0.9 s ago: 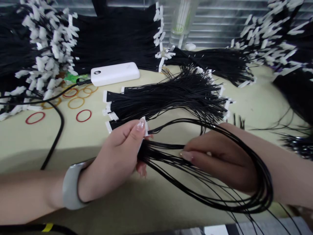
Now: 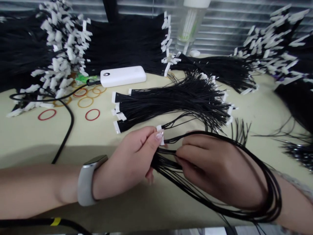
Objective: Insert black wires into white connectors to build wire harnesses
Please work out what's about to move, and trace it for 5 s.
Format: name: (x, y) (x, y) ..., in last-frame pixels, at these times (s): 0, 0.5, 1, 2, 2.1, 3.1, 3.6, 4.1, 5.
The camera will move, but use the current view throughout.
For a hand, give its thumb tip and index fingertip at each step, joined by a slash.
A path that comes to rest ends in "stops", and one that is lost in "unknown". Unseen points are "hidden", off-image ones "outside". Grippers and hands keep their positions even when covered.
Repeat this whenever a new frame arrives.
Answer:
bundle of black wires: (191, 175) (201, 162) (191, 175) (194, 184) (194, 184) (207, 162) (213, 163) (204, 167) (198, 167)
white connector: (160, 135) (155, 136) (161, 143) (166, 150) (166, 150) (153, 129) (152, 126) (155, 130) (159, 134)
left hand: (164, 134)/(160, 153) (158, 130)/(158, 150) (159, 140)/(158, 157) (167, 148)/(160, 166) (168, 147)/(160, 166) (157, 127)/(157, 145) (156, 125)/(157, 142) (156, 128)/(156, 143) (161, 131)/(159, 148)
right hand: (183, 162)/(185, 168) outside (202, 143)/(201, 151) (191, 146)/(202, 160) (191, 146)/(203, 160) (210, 141)/(245, 138) (234, 163)/(267, 166) (186, 158)/(184, 166) (221, 116)/(216, 115)

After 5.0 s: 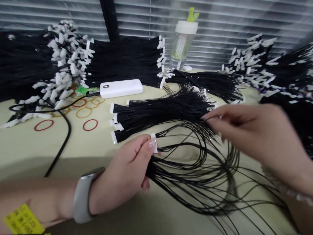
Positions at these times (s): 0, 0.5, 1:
right hand: (209, 125)/(206, 124) (200, 133)/(194, 130) (191, 155)/(189, 156)

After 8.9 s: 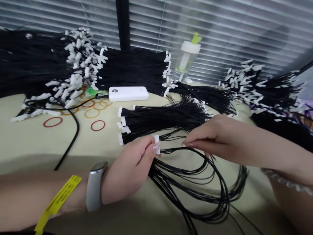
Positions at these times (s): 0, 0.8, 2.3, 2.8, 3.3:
bundle of black wires: (191, 183) (195, 185) (195, 177) (193, 178) (191, 186)
white connector: (157, 145) (154, 137) (158, 140) (160, 143) (162, 147)
left hand: (157, 142)/(153, 157) (156, 137)/(151, 150) (159, 140)/(155, 153) (160, 143)/(155, 157) (162, 146)/(156, 161)

